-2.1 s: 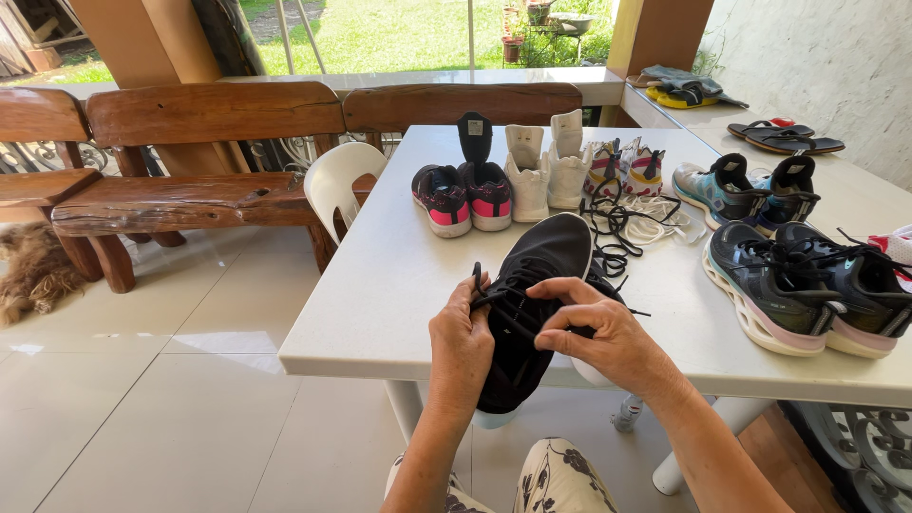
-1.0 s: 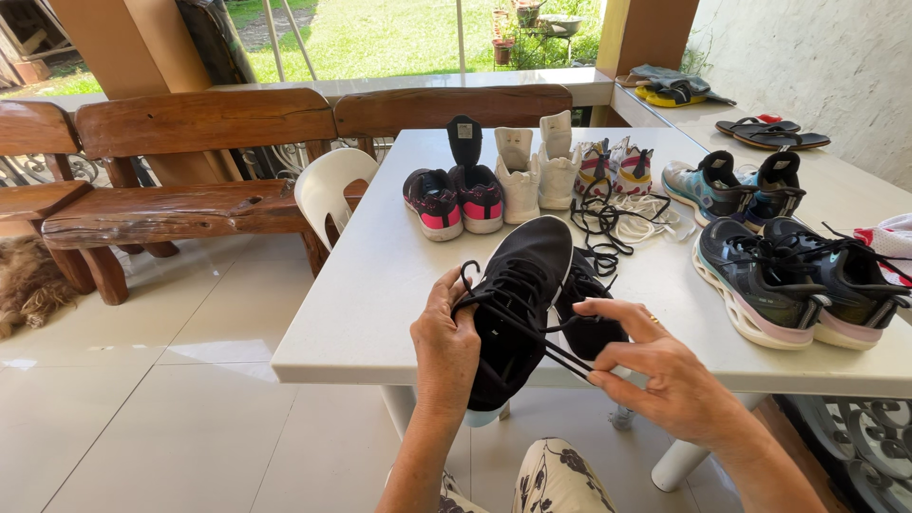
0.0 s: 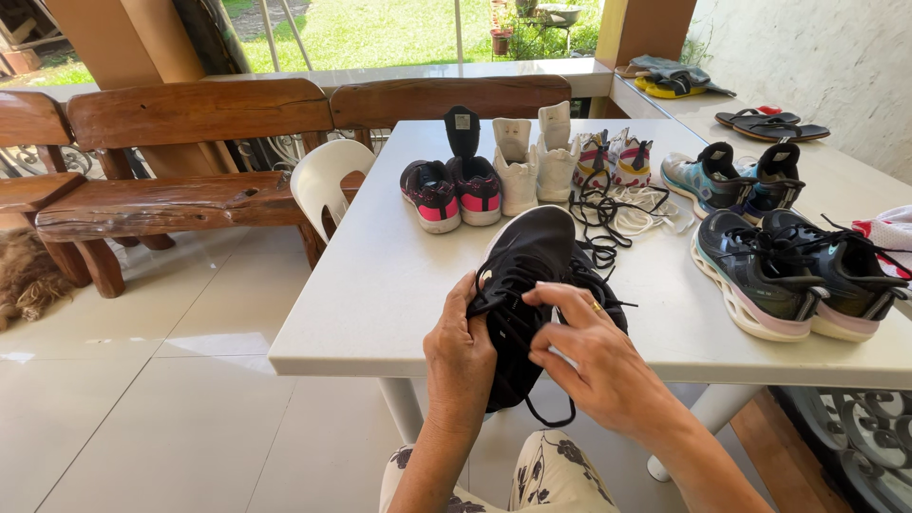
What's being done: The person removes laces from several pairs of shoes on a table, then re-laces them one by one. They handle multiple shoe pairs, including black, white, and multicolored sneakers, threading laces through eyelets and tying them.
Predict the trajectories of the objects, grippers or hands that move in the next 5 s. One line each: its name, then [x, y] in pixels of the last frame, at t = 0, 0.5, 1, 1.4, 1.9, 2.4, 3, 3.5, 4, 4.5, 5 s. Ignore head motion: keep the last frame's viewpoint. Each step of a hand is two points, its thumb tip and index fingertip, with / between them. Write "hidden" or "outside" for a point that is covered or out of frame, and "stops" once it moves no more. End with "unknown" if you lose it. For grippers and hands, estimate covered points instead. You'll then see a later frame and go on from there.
black Nike sneaker with white sole: [522, 299] [529, 302] [520, 294] [515, 299] [500, 318] [479, 325] [481, 331] [492, 326] [504, 319] [504, 314] [525, 297]
black shoelace: [513, 289] [529, 310] [504, 287] [505, 287] [507, 303] [496, 302] [489, 302] [474, 306] [508, 291] [511, 293] [525, 307]
left hand: [472, 312]/[468, 273] [474, 301]/[468, 270] [471, 311]/[465, 289] [479, 316]/[482, 304] [454, 302]/[461, 303] [439, 294]/[443, 295] [488, 318]/[487, 307] [441, 335]/[459, 343] [522, 321]/[514, 301] [522, 318]/[524, 315] [457, 416]/[454, 424]
right hand: [536, 363]/[544, 358] [622, 382]/[621, 370] [491, 314]/[497, 307] [493, 311]/[498, 311] [525, 295]/[529, 293] [538, 290]/[548, 277] [506, 314]/[519, 309] [525, 285]/[533, 286] [531, 296]/[536, 293] [542, 306]/[545, 299] [582, 294]/[585, 292]

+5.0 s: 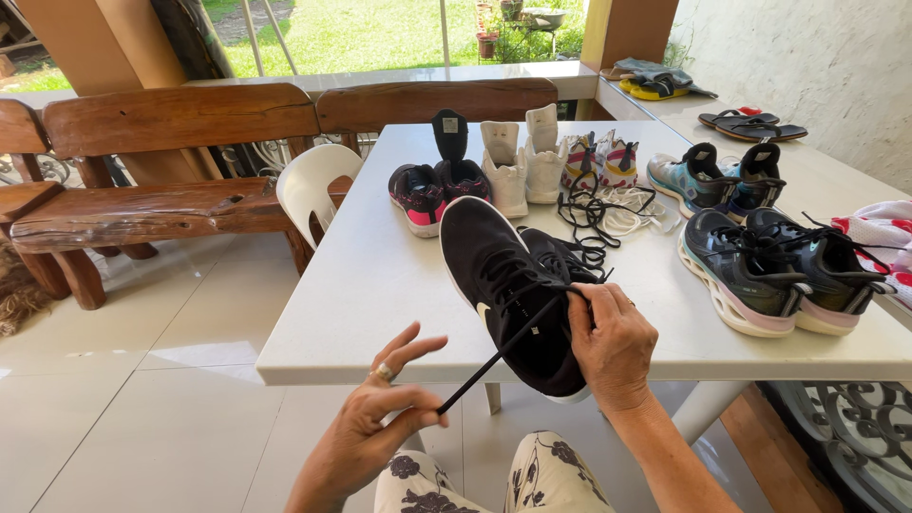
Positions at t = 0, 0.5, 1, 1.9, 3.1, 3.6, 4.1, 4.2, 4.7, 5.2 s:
black Nike sneaker with white sole: [513, 296] [511, 315] [510, 318] [520, 329] [522, 324] [527, 326] [480, 340] [468, 349] [439, 361] [423, 305]
black shoelace: [513, 306] [508, 294] [508, 298] [514, 289] [521, 304] [529, 304] [467, 325] [448, 307] [388, 370] [432, 254]
left hand: [447, 419]/[444, 426] [516, 337]/[503, 316] [518, 344]/[518, 340] [525, 311]/[521, 302] [543, 335]/[538, 322] [549, 336]/[543, 322] [438, 318]/[446, 305] [429, 326]/[435, 309] [464, 367]/[473, 337] [432, 298]/[435, 265]
right hand: [569, 293]/[573, 290] [545, 307]/[552, 302] [544, 309]/[549, 305] [545, 306]/[544, 300] [551, 311]/[557, 313] [559, 320]/[570, 322] [546, 314]/[548, 280] [511, 346]/[519, 291] [469, 292]/[467, 272] [457, 344]/[458, 285]

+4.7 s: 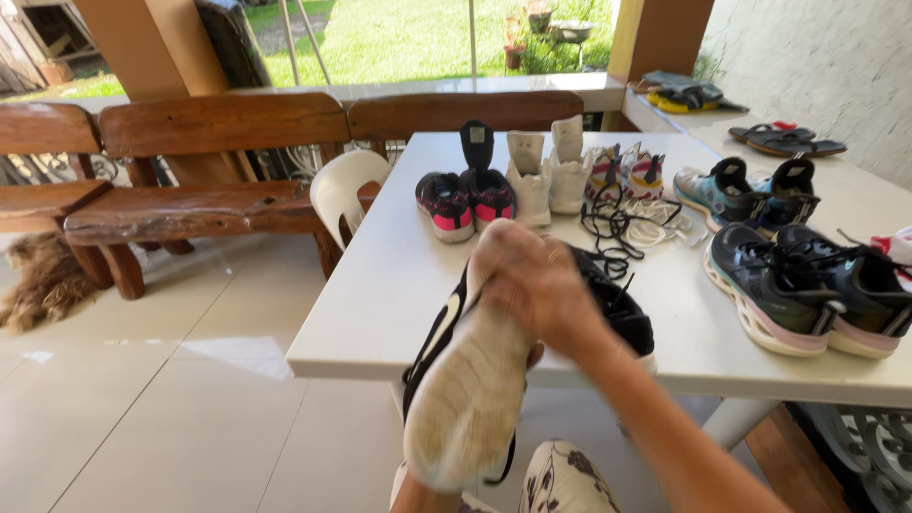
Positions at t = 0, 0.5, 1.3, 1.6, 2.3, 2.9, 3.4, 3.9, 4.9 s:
black Nike sneaker with white sole: [463, 363] [450, 308] [487, 299] [552, 316] [544, 360] [533, 342] [507, 286] [503, 297] [513, 292]
black shoelace: [413, 370] [460, 259] [507, 388] [546, 373] [553, 346] [531, 316] [513, 274] [506, 277] [513, 283]
left hand: [488, 371]/[497, 342] [459, 301]/[462, 270] [465, 318]/[456, 263] [522, 365]/[543, 311] [510, 239]/[512, 230] [478, 236]/[476, 223] [525, 357]/[511, 309] [489, 314]/[485, 296] [512, 331]/[529, 315]
right hand: [496, 297]/[494, 277] [484, 346]/[486, 289] [551, 347]/[539, 299] [615, 260]/[586, 241] [591, 278]/[556, 263] [556, 393]/[566, 286] [532, 299]/[550, 250] [515, 332]/[540, 263] [546, 349]/[547, 272]

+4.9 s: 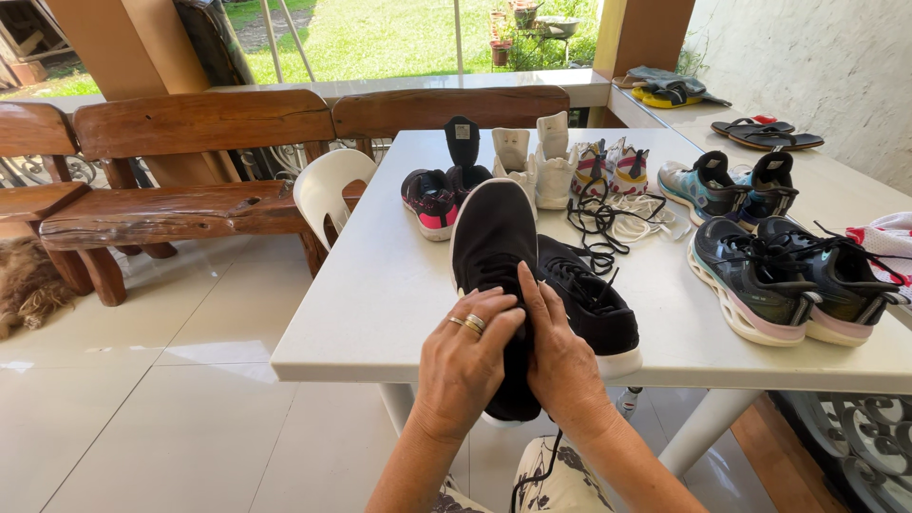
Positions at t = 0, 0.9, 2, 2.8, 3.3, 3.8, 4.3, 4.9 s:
black Nike sneaker with white sole: [497, 285] [479, 326] [478, 328] stops
black shoelace: [497, 276] [488, 311] stops
left hand: [497, 325]/[513, 308] [485, 339]/[486, 322] [491, 329]/[485, 308] [499, 331]/[495, 325] [497, 329]/[489, 314] [502, 334]/[493, 328] [505, 337]/[495, 325] [509, 339]/[501, 330]
right hand: [532, 341]/[531, 265] [533, 333]/[531, 322] [518, 319]/[520, 314] [516, 338]/[514, 321] [524, 325]/[522, 319] [525, 319]/[523, 317] [507, 314]/[514, 310] [513, 320]/[523, 318]

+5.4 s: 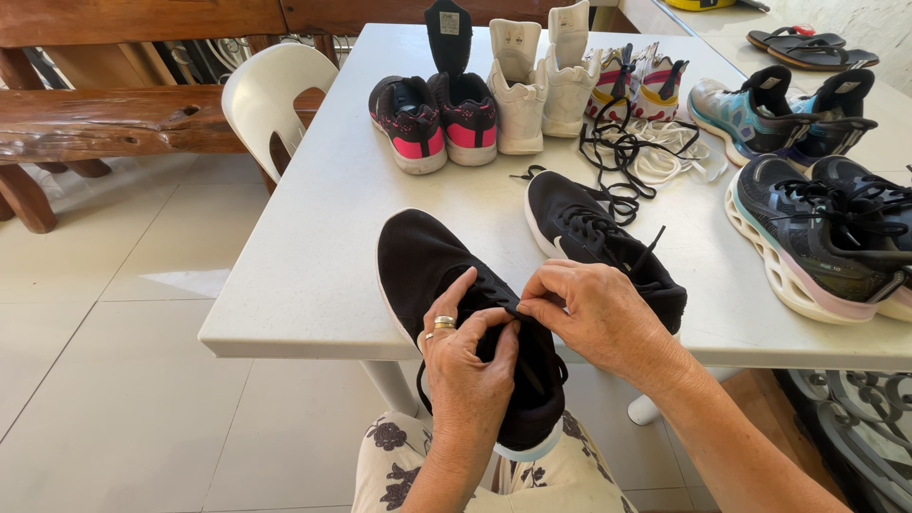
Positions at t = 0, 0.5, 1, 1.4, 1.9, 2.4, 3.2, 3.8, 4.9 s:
black Nike sneaker with white sole: [470, 322] [471, 322] [490, 324] [501, 329] [512, 324] [511, 330] [504, 325] [503, 348] [498, 346]
black shoelace: [489, 292] [486, 292] [452, 373] [503, 299] [514, 302] [510, 309] [495, 314] [502, 309] [510, 307]
left hand: [516, 330]/[513, 321] [503, 323]/[505, 322] [291, 315]/[303, 310] [418, 345]/[400, 311] [479, 349]/[478, 323] [478, 354]/[482, 339] [471, 358]/[477, 344] [471, 354]/[479, 345] [474, 348]/[481, 340]
right hand: [525, 311]/[535, 303] [524, 331]/[521, 296] [563, 309]/[560, 305] [554, 336]/[555, 288] [553, 348]/[544, 321] [522, 347]/[527, 333] [500, 333]/[492, 317] [520, 273]/[515, 269] [541, 261]/[509, 246]

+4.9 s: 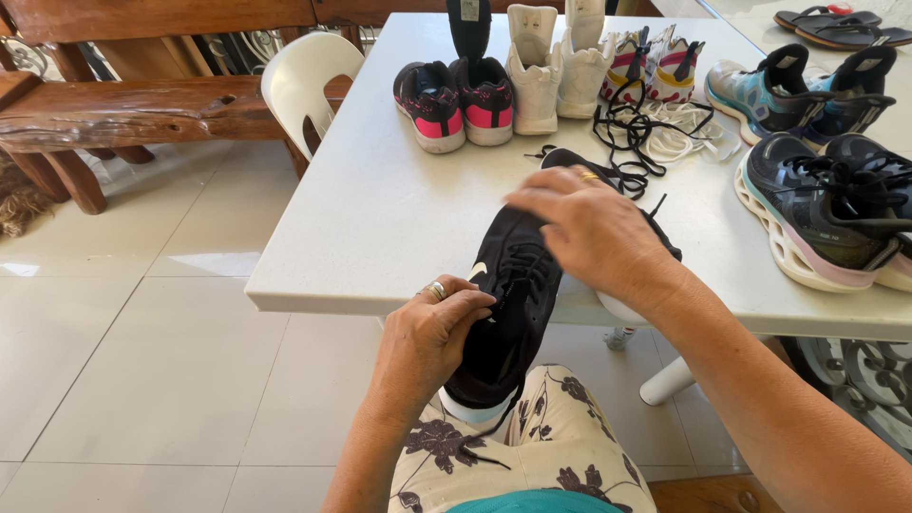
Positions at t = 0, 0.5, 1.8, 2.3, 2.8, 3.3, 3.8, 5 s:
black Nike sneaker with white sole: [507, 306] [505, 314] [509, 293] [516, 299] [520, 282] [529, 283] [509, 275] [534, 301]
black shoelace: [519, 271] [499, 289] [515, 264] [491, 243] [491, 243] [422, 238] [484, 272] [491, 267]
left hand: [485, 308]/[491, 301] [483, 315]/[488, 306] [479, 295]/[483, 295] [479, 262]/[486, 264] [467, 259]/[476, 260] [358, 261]/[371, 259] [503, 302]/[461, 269] [541, 277]/[530, 262]
right hand: [550, 230]/[519, 217] [494, 246]/[493, 253] [509, 308]/[516, 302] [513, 268]/[516, 253] [507, 273]/[524, 269] [545, 269]/[557, 271] [495, 341]/[504, 316] [559, 311]/[581, 283]

